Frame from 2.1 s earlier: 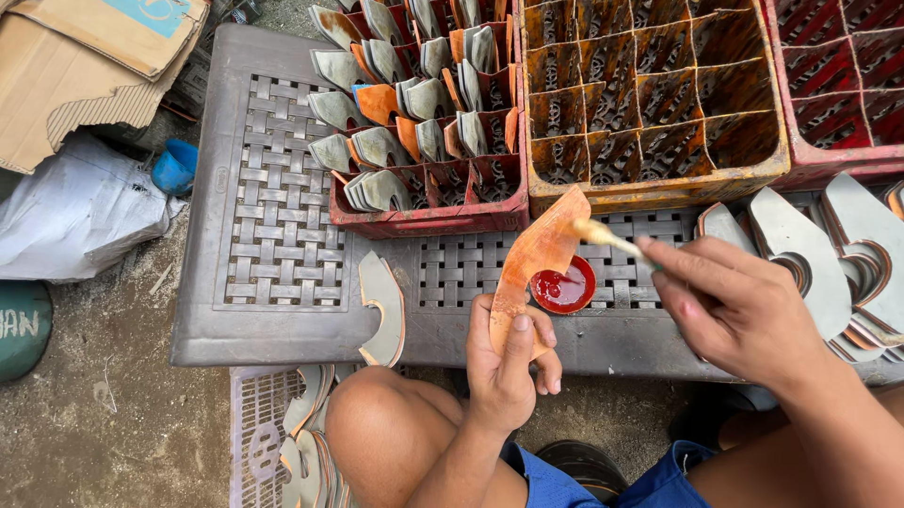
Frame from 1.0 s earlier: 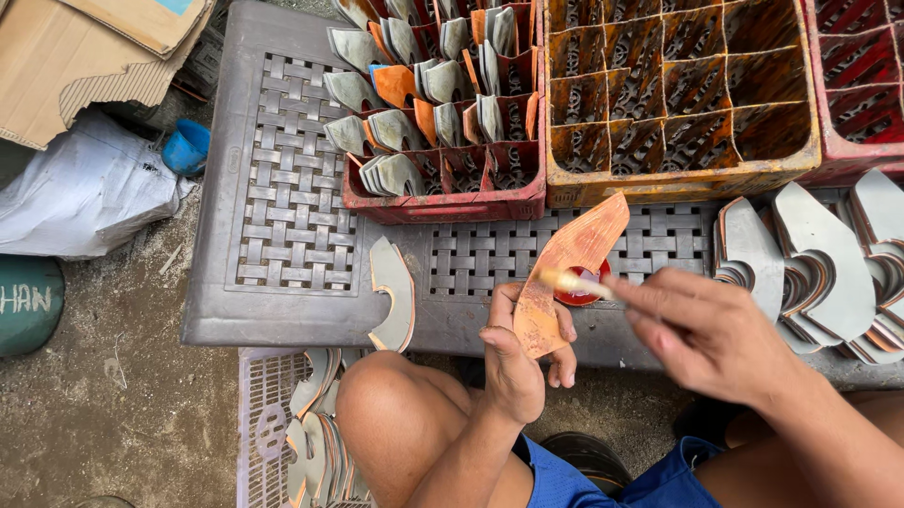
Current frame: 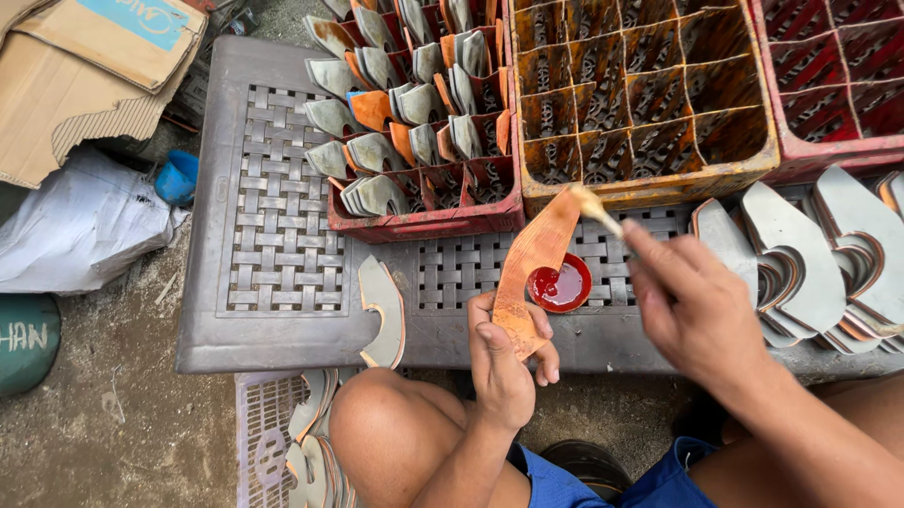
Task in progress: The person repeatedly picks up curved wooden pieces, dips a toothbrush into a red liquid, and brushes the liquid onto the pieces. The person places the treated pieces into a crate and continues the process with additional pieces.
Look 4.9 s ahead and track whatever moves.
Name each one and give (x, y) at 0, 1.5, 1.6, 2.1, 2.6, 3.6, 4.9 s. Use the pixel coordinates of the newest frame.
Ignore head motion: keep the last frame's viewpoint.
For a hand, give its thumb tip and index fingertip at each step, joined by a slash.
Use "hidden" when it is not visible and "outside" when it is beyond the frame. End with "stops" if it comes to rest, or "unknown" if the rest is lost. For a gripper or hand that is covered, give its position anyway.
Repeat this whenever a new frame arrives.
curved orange wooden piece: (525, 262) (576, 306) (577, 309) (567, 303) (568, 303) (562, 304) (555, 292)
green and white toothbrush: (624, 237) (647, 322) (653, 271) (609, 309) (646, 257) (625, 294) (616, 324)
left hand: (481, 330)/(516, 305) (557, 370)/(531, 341) (558, 374)/(532, 342) (554, 359)/(525, 333) (552, 365)/(524, 335) (562, 369)/(512, 312) (523, 340)/(482, 280)
right hand: (626, 280)/(614, 233) (682, 322)/(643, 288) (684, 305)/(652, 266) (636, 332)/(599, 284) (676, 296)/(643, 247) (651, 330)/(616, 283) (654, 352)/(603, 314)

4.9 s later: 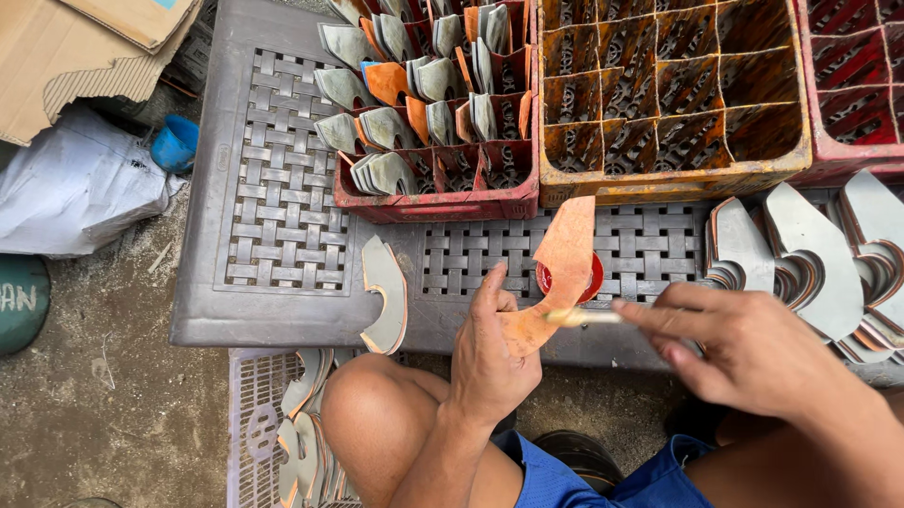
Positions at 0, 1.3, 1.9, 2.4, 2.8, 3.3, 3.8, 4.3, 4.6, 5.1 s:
curved orange wooden piece: (568, 282) (577, 294) (585, 292) (466, 258) (480, 261) (481, 264) (527, 326) (536, 340) (536, 344) (529, 337)
green and white toothbrush: (629, 317) (687, 293) (666, 305) (607, 291) (615, 275) (599, 309) (633, 293) (608, 271) (597, 286) (623, 282)
left hand: (531, 329)/(494, 266) (527, 341)/(508, 264) (615, 374)/(568, 273) (511, 311)/(489, 276) (515, 317)/(495, 280) (515, 318)/(494, 281) (526, 358)/(550, 320) (538, 391)/(561, 344) (546, 397)/(562, 348) (548, 396)/(558, 348)
right hand: (666, 347)/(615, 307) (668, 344)/(646, 257) (606, 350)/(613, 260) (602, 307)/(635, 288) (618, 286)/(638, 282) (615, 309)/(626, 291) (662, 306)/(644, 291) (626, 291)/(621, 272) (621, 297)/(618, 279) (635, 296)/(629, 280)

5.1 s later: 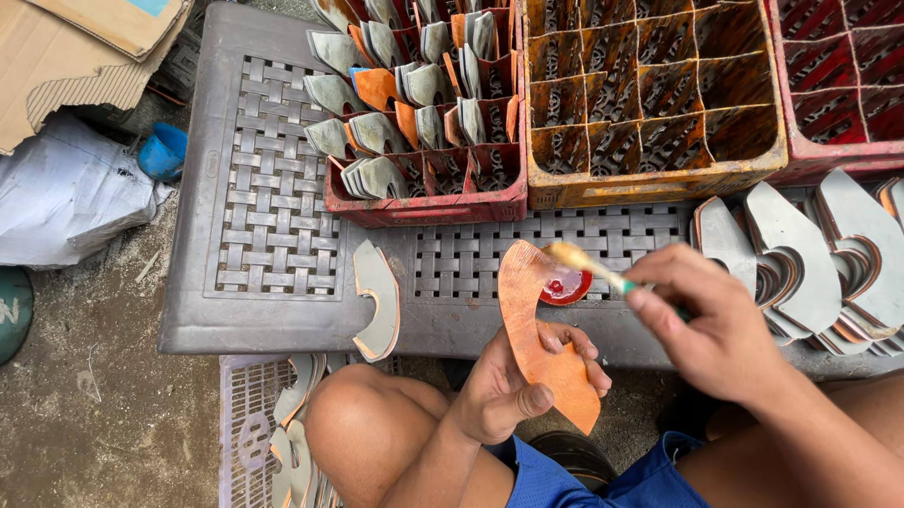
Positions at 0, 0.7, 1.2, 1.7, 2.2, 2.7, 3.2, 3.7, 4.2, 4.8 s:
curved orange wooden piece: (525, 336) (547, 302) (551, 300) (566, 315) (552, 303) (546, 304) (552, 302) (523, 297) (476, 310) (402, 186)
green and white toothbrush: (616, 281) (653, 261) (640, 263) (644, 290) (672, 247) (632, 297) (658, 238) (667, 319) (518, 408) (418, 212)
left hand: (546, 394)/(554, 346) (532, 347)/(528, 302) (519, 341)/(526, 300) (519, 344)/(537, 307) (519, 339)/(525, 297) (517, 339)/(522, 295) (519, 337)/(524, 296) (542, 339)/(535, 300) (457, 306)/(500, 308) (395, 315)/(449, 315)
right hand: (628, 294)/(622, 279) (669, 279)/(665, 253) (654, 290)/(655, 268) (661, 293)/(663, 274) (678, 278)/(682, 257) (659, 298)/(658, 277) (663, 273)/(669, 252) (622, 342)/(623, 268) (543, 372)/(484, 344) (441, 206)/(395, 164)

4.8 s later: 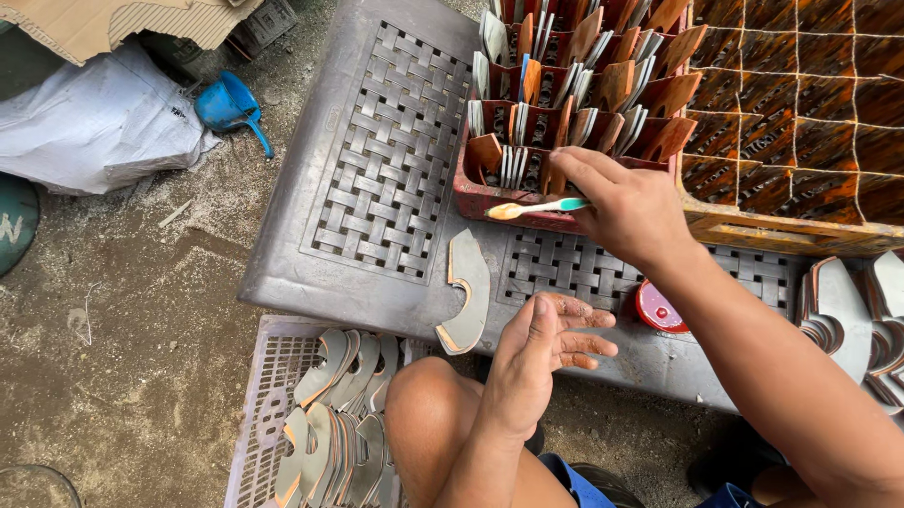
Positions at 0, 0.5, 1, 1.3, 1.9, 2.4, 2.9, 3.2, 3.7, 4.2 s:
curved orange wooden piece: (552, 175) (563, 174) (572, 167) (556, 173) hidden hidden (571, 159) (565, 170) (572, 169) (563, 173)
green and white toothbrush: (561, 205) (572, 199) (581, 198) (546, 209) (554, 237) (561, 227) (590, 188) (580, 198) (595, 200) (595, 198)
left hand: (540, 300)/(583, 312) (526, 298)/(568, 310) (516, 292)/(554, 302) (518, 291)/(555, 301) (516, 294)/(552, 302) (519, 296)/(557, 306) (531, 294)/(568, 308) (535, 293)/(568, 305) (501, 289)/(533, 298) (504, 293)/(534, 303)
right hand: (581, 204)/(560, 151) (569, 223)/(592, 144) (590, 205)/(581, 148) (561, 201)/(561, 152) (554, 216)/(555, 180) (564, 224)/(551, 175) (584, 193)/(580, 140) (580, 197)/(579, 143) (597, 200)/(596, 143) (592, 204)/(590, 142)

